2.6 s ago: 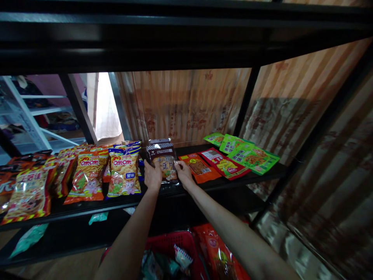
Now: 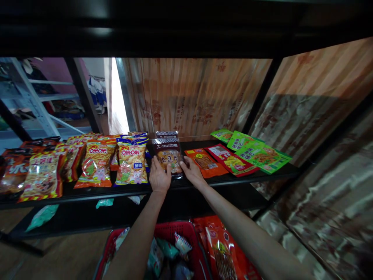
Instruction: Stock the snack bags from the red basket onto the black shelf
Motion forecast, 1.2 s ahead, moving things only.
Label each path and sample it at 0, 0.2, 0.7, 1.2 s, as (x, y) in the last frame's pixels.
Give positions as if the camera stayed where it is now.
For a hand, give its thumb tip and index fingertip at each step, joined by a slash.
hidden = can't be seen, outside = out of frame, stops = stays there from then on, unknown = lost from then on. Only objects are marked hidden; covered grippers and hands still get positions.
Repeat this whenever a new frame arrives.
right hand: (181, 162)/(182, 157) (181, 162)/(182, 157) (181, 161)/(184, 157) (183, 148)/(181, 149)

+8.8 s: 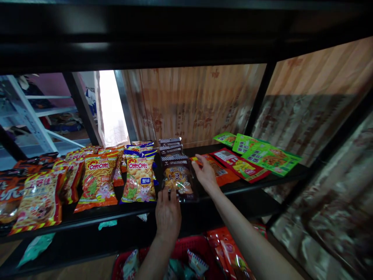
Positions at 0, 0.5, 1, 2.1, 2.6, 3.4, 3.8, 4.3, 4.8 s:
dark brown dried tofu packet: (178, 179) (176, 169) (178, 169) (179, 168) (179, 170) stops
left hand: (174, 199)/(174, 189) (176, 188)/(176, 184) (178, 173)/(164, 168) (179, 171)/(166, 166) (178, 173)/(166, 167) (178, 175)/(168, 169) (179, 175)/(167, 168) (178, 177)/(167, 169) (184, 199)/(181, 185)
right hand: (193, 160)/(194, 155) (189, 175)/(191, 161) (191, 176)/(193, 164) (187, 168)/(190, 159) (188, 167)/(191, 160) (187, 169)/(191, 162) (189, 169)/(193, 161) (191, 170)/(194, 162) (197, 175)/(197, 165)

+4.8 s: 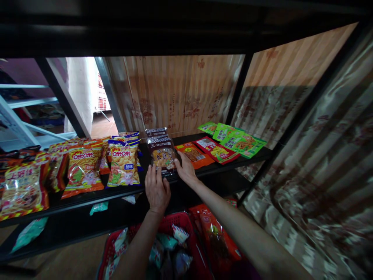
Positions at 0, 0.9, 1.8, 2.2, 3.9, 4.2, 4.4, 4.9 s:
orange Mimi snack bag: (83, 170) (83, 170) (83, 170) (83, 170) (88, 167) (89, 166) (90, 166) (92, 166)
small silvery wrapped snack: hidden outside (184, 277) outside hidden hidden hidden hidden
left hand: (163, 179)/(161, 167) outside outside/(176, 279) outside (74, 160)/(68, 161) (76, 158)/(73, 160) (77, 158)/(77, 159) (78, 157)/(82, 160)
right hand: (176, 159)/(177, 151) outside (197, 276)/outside outside (100, 148)/(107, 149) (101, 144)/(108, 150) (106, 143)/(106, 148) (109, 145)/(109, 151)

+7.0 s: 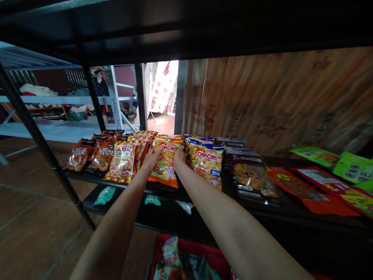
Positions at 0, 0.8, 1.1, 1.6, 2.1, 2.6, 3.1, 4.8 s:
dark brown dried tofu packet: (251, 177) (251, 177) (251, 177) (251, 177) (247, 180) (242, 179) (241, 180) (239, 179)
left hand: (161, 149)/(160, 153) (155, 156)/(155, 149) (171, 197)/(173, 187) (268, 212)/(257, 196) (243, 164)/(229, 162) (234, 164)/(228, 164) (232, 165)/(224, 165) (230, 164)/(223, 164)
right hand: (182, 146)/(176, 152) (181, 145)/(178, 147) (191, 174)/(187, 159) (317, 196)/(301, 183) unknown

